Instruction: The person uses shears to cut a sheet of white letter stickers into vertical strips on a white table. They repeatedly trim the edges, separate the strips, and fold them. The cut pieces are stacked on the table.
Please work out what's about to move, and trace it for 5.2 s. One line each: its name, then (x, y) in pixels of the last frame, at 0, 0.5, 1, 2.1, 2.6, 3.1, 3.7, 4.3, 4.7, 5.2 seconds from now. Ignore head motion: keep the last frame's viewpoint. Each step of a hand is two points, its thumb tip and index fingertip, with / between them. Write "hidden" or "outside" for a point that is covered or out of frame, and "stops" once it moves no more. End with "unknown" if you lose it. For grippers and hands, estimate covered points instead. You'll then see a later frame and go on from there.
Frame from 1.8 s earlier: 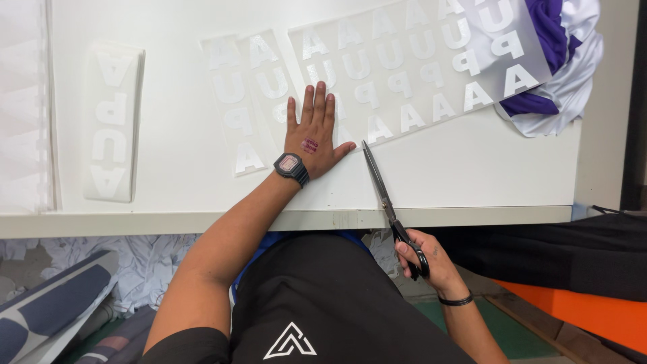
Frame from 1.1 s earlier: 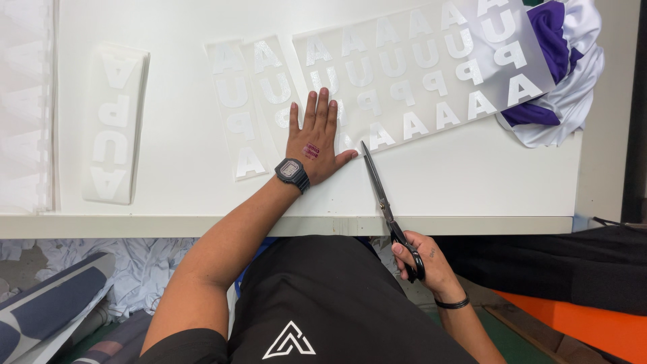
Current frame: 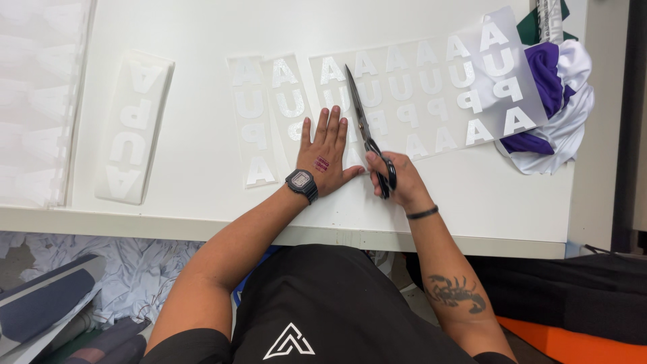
black-handled shears: (366, 131) (402, 173) (416, 238) (410, 216) (404, 175) (393, 106) (436, 241) (412, 228) (412, 227) (412, 221)
sheet of white letter stickers: (425, 96) (425, 96) (454, 100) (449, 96) (449, 96) (449, 96) (468, 93) (443, 100) stops
left hand: (363, 169)/(341, 118) (347, 169)/(326, 117) (383, 168)/(367, 123) (385, 161)/(367, 122) (387, 159)/(370, 120) (388, 161)/(372, 120) (405, 156)/(390, 110) (381, 161)/(369, 113) (381, 161)/(371, 112) (393, 158)/(375, 113)
right hand: (367, 150)/(369, 168) (416, 211)/(404, 217) (423, 275)/(424, 284) (415, 245)/(418, 258) (408, 196)/(409, 211) (392, 116)/(392, 139) (444, 277)/(437, 281) (416, 259)/(414, 268) (414, 257)/(413, 266) (414, 250)/(411, 260)

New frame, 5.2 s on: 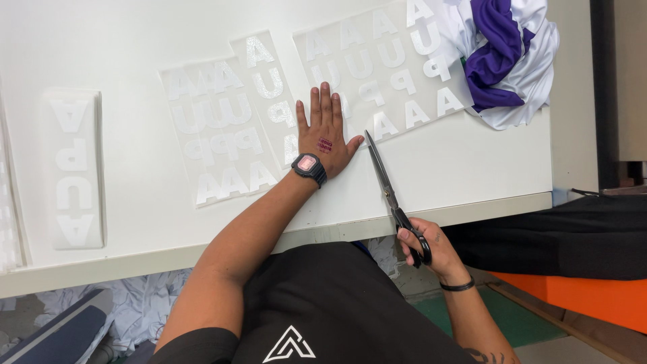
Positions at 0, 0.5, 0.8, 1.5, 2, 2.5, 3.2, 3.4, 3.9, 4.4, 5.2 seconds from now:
black-handled shears: (392, 199) (378, 162) (374, 141) (356, 78) (421, 220) (406, 208) (402, 205) (400, 204) (398, 187) (393, 154) (375, 89)
sheet of white letter stickers: (381, 74) (381, 74) (381, 74) (381, 74) (396, 79) (383, 79) stops
left hand: (361, 138)/(333, 94) (361, 135)/(334, 92) (361, 136)/(335, 92) (343, 145)/(317, 98) (377, 128)/(350, 80) (363, 137)/(341, 83) (365, 137)/(342, 83) (374, 135)/(347, 86) stops
right hand: (398, 229)/(399, 238) (385, 189)/(387, 203) (380, 165)/(382, 180) (369, 100)/(367, 123) (434, 261)/(428, 266) (414, 241)/(414, 249) (406, 236)/(406, 244) (406, 235)/(405, 244) (403, 215)/(404, 227) (399, 178)/(398, 191) (374, 101)/(378, 121)

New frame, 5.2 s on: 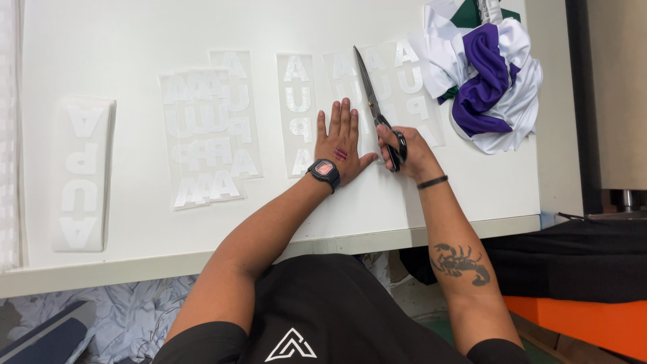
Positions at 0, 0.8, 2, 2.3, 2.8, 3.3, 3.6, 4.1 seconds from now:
black-handled shears: (376, 111) (423, 225) (389, 213) (387, 213) (384, 201) (377, 168) (374, 151) (363, 105)
sheet of white letter stickers: (384, 101) (399, 104) (355, 100) stops
left hand: (376, 156)/(353, 109) (396, 145)/(382, 94) (352, 144)/(338, 92) (361, 149)/(337, 98) stops
right hand: (375, 122)/(378, 141) (432, 265)/(422, 268) (394, 240)/(393, 250) (392, 242)/(390, 251) (387, 227)/(389, 240) (382, 191)/(381, 206) (378, 170)/(378, 186) (362, 114)/(364, 135)

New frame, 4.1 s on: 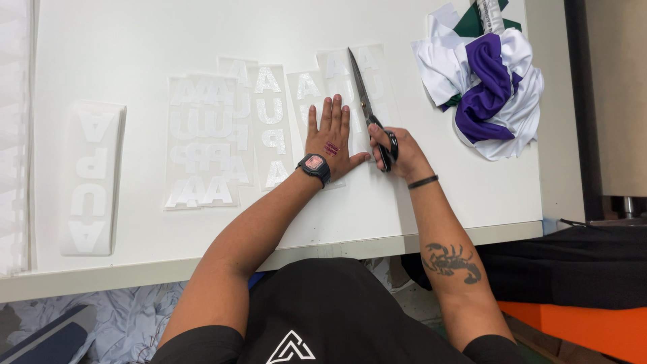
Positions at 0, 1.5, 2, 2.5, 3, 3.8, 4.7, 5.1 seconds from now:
black-handled shears: (368, 111) (409, 217) (411, 219) (409, 218) (410, 219) (409, 202) (399, 155) (397, 135)
left hand: (368, 157)/(345, 106) (375, 158)/(363, 109) (374, 158)/(363, 109) (374, 157)/(363, 108) (383, 158)/(366, 112) stops
right hand: (367, 120)/(369, 141) (407, 248)/(404, 258) (410, 250)/(406, 260) (407, 249)/(405, 260) (406, 250)/(404, 259) (406, 228)/(407, 241) (397, 176)/(398, 192) (393, 153)/(393, 170)

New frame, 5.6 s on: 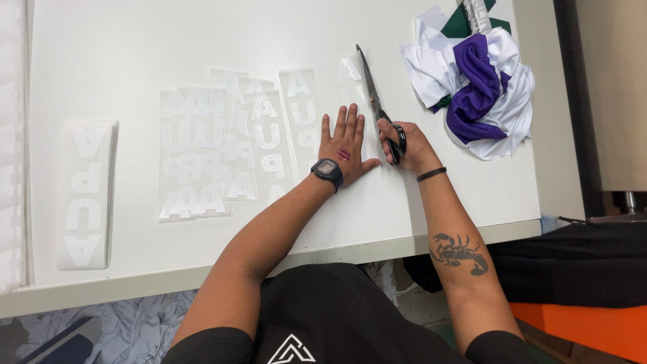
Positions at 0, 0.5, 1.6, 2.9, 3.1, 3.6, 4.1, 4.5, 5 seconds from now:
black-handled shears: (377, 106) (450, 181) (415, 147) (421, 151) stops
sheet of white letter stickers: (356, 113) (369, 115) (340, 128) hidden hidden hidden hidden hidden hidden
bunch of white letter sticker strips: (214, 149) (214, 149) (214, 149) (258, 159) (245, 156) (234, 155) (263, 177) (267, 180) (272, 184)
left hand: (380, 162)/(361, 114) (385, 153)/(374, 111) (177, 212)/(153, 194) (270, 203)/(229, 179) (298, 203)/(237, 167) (245, 199)/(211, 152) (264, 215)/(238, 154) (262, 209)/(234, 177) (255, 197)/(245, 186)
right hand: (376, 115)/(379, 136) (446, 221)/(431, 215) (400, 171)/(410, 149) (283, 203)/(283, 169) (264, 150)/(254, 103) (256, 132)/(261, 96) (302, 193)/(266, 136) (306, 188)/(298, 148) (300, 172)/(294, 149)

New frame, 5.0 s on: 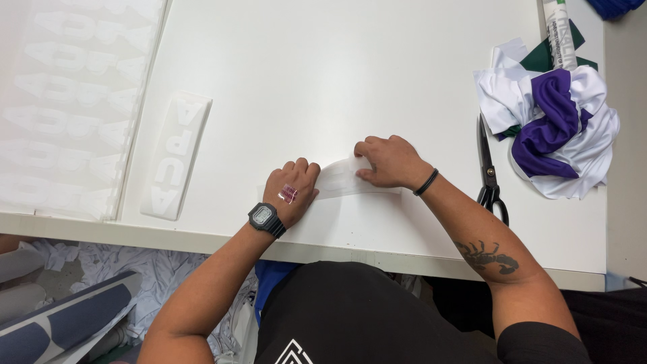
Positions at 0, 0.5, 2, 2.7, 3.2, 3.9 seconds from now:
bunch of white letter sticker strips: (339, 180) (349, 135) (360, 135) (356, 133) (346, 138) (344, 138)
left hand: (315, 192)/(308, 180) (308, 139)/(317, 134) (315, 149)/(310, 139) (314, 154)/(313, 139) (310, 152)/(298, 116) (292, 141)/(300, 130)
right hand: (361, 177)/(359, 155) (384, 136)/(386, 136) (390, 165)/(401, 119) (376, 145)/(397, 108) (377, 137)/(387, 127) (378, 151)/(397, 121)

